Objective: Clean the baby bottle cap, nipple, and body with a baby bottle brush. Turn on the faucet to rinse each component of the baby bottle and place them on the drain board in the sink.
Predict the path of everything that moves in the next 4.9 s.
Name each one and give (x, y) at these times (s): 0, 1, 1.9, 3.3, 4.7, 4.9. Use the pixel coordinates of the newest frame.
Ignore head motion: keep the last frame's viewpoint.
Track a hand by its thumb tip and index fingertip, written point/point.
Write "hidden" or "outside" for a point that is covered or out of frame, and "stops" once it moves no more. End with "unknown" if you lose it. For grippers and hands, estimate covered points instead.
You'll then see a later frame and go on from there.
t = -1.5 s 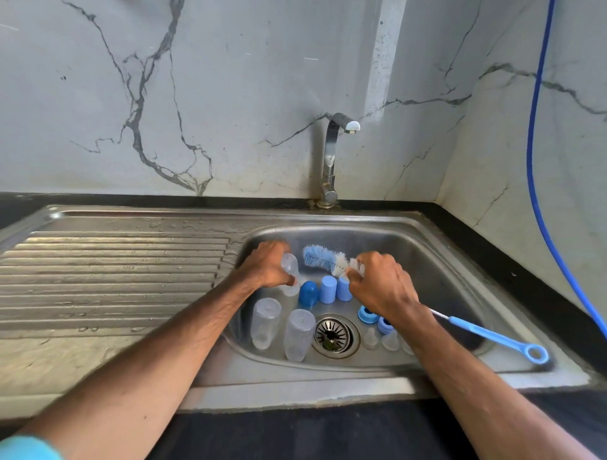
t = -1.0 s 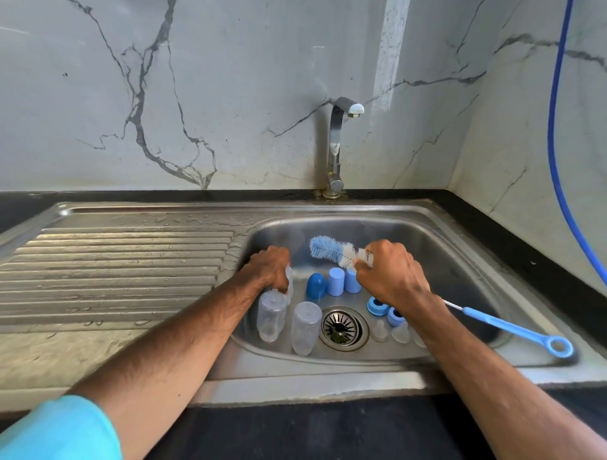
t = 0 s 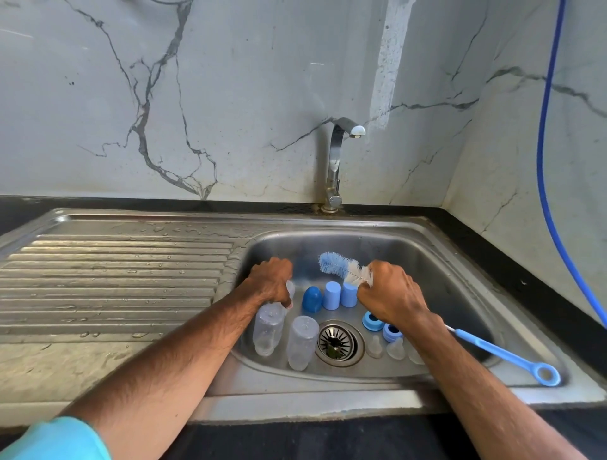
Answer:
blue and white bottle brush: (427, 317) (545, 289) (527, 273) stops
dark blue domed cap: (312, 300) (312, 300) (309, 299) (337, 238) (347, 227) (343, 227)
left hand: (291, 307)/(287, 275) (299, 276)/(298, 262) (301, 277)/(301, 266) (300, 226)/(322, 190) (350, 237)/(348, 210) (347, 237)/(345, 214)
right hand: (367, 288)/(369, 285) (487, 274)/(490, 261) (316, 305)/(308, 281) (329, 246)/(343, 230) (352, 222)/(332, 237) (348, 220)/(333, 237)

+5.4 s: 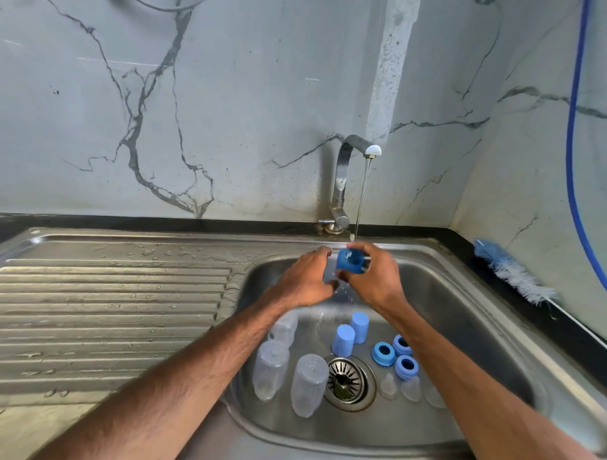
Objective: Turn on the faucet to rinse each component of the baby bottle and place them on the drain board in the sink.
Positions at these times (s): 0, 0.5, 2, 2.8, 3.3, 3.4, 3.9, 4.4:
dark blue domed cap: (352, 261) (346, 263) (348, 273) (215, 270) (152, 278) stops
light blue cylindrical cap: (359, 326) (359, 326) (359, 326) (359, 326) (359, 326) (359, 326) (357, 299) (354, 272)
left hand: (338, 284)/(330, 254) (357, 264)/(353, 251) (329, 244)/(335, 244) (229, 276)/(210, 267) (217, 280)/(203, 253) (259, 288)/(254, 267) (323, 306)/(324, 300) (318, 261)/(338, 223)
right hand: (339, 276)/(349, 247) (354, 253)/(336, 276) (355, 263)/(348, 271) (284, 277)/(286, 302) (310, 292)/(312, 304) (324, 300)/(325, 309) (343, 339)/(336, 319) (349, 275)/(363, 258)

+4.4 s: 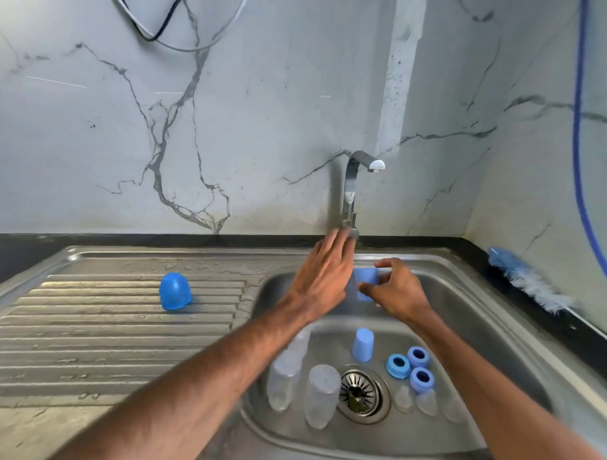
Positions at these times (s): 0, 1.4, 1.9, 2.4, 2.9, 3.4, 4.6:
light blue cylindrical cap: (366, 283) (358, 265) (357, 277) (384, 279) (364, 268) (363, 273) (364, 281)
left hand: (329, 272)/(347, 235) (334, 309)/(337, 285) (356, 298)/(349, 268) (374, 253)/(376, 265) (366, 266)/(358, 249) (340, 289)/(351, 272) (369, 288)/(364, 271)
right hand: (361, 286)/(375, 268) (349, 277)/(364, 257) (350, 268)/(357, 274) (377, 262)/(359, 288) (369, 261)/(349, 279) (359, 268)/(368, 267) (369, 270)/(361, 294)

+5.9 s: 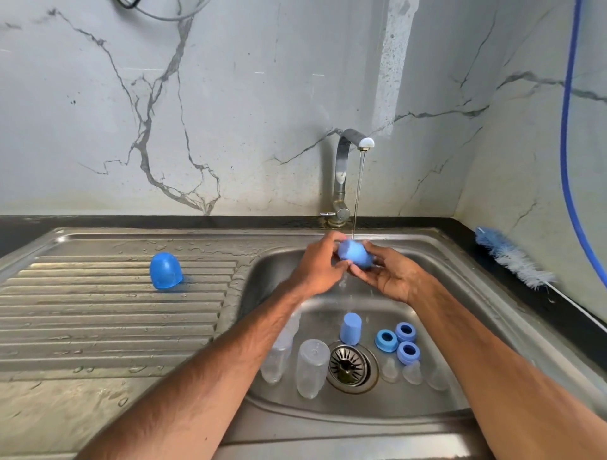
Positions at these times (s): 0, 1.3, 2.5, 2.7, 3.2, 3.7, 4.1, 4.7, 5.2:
light blue cylindrical cap: (355, 253) (351, 265) (289, 261) (253, 260) (171, 276) (158, 274) stops
light blue cylindrical cap: (351, 328) (351, 328) (351, 328) (351, 328) (351, 328) (351, 328) (348, 329) (363, 262) (353, 253)
left hand: (347, 265)/(345, 243) (335, 228)/(337, 206) (300, 266)/(282, 255) (241, 262)/(245, 233) (155, 235)/(169, 238) (262, 250)/(272, 249) (319, 268)/(328, 268) (343, 214)/(358, 193) (312, 242)/(331, 207)
right hand: (360, 244)/(354, 253) (341, 266)/(353, 247) (293, 248)/(287, 266) (250, 251)/(250, 261) (162, 279)/(174, 271) (318, 273)/(310, 276) (347, 333)/(338, 317) (361, 275)/(360, 256) (346, 274)/(358, 249)

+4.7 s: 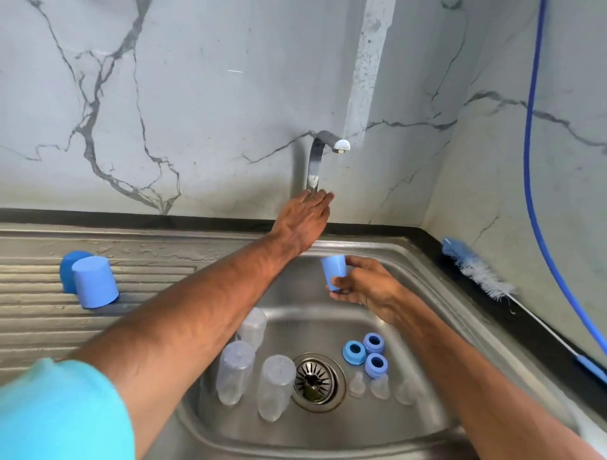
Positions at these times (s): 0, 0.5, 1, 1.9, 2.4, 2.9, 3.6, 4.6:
light blue cylindrical cap: (334, 271) (324, 261) (315, 246) (323, 274) (320, 264) (327, 263) (324, 276) (319, 279)
left hand: (314, 219)/(330, 198) (280, 248)/(301, 212) (274, 291)/(285, 262) (312, 303)/(313, 259) (308, 296)/(302, 248) (295, 298)/(315, 251) (282, 304)/(292, 280) (283, 278)/(293, 256)
right hand: (331, 284)/(330, 264) (316, 284)/(329, 256) (308, 269)/(322, 243) (313, 273)/(324, 277) (315, 259)/(320, 261) (329, 254)/(318, 275) (319, 277)/(321, 257) (307, 285)/(321, 265)

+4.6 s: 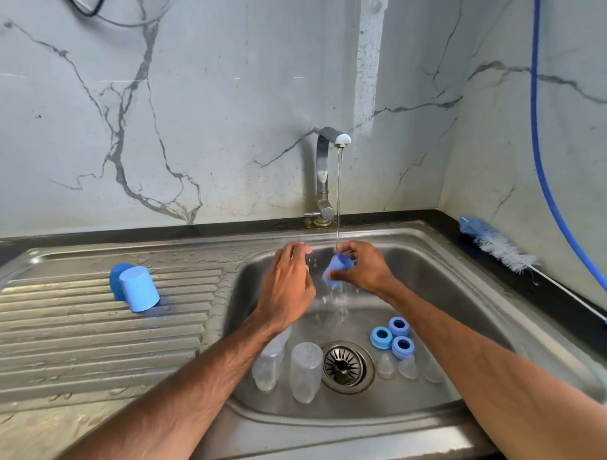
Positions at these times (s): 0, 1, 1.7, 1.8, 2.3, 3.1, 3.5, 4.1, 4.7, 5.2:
light blue cylindrical cap: (338, 269) (338, 262) (338, 266) (328, 268) (334, 264) (251, 262) (172, 271) (155, 275) (136, 278) (136, 278)
left hand: (302, 271)/(310, 249) (323, 217)/(324, 197) (338, 267)/(336, 265) (332, 271)/(324, 261) (315, 293)/(301, 263) (193, 271)/(205, 239) (98, 250)/(92, 255) (109, 247)/(99, 254) (255, 280)/(268, 278) (330, 278)/(340, 279)
right hand: (327, 276)/(338, 256) (328, 268)/(336, 247) (339, 259)/(326, 284) (337, 244)/(321, 282) (323, 256)/(335, 255) (241, 272)/(253, 257) (167, 278)/(174, 262) (157, 290)/(164, 253) (330, 279)/(326, 283) (374, 346)/(372, 327)

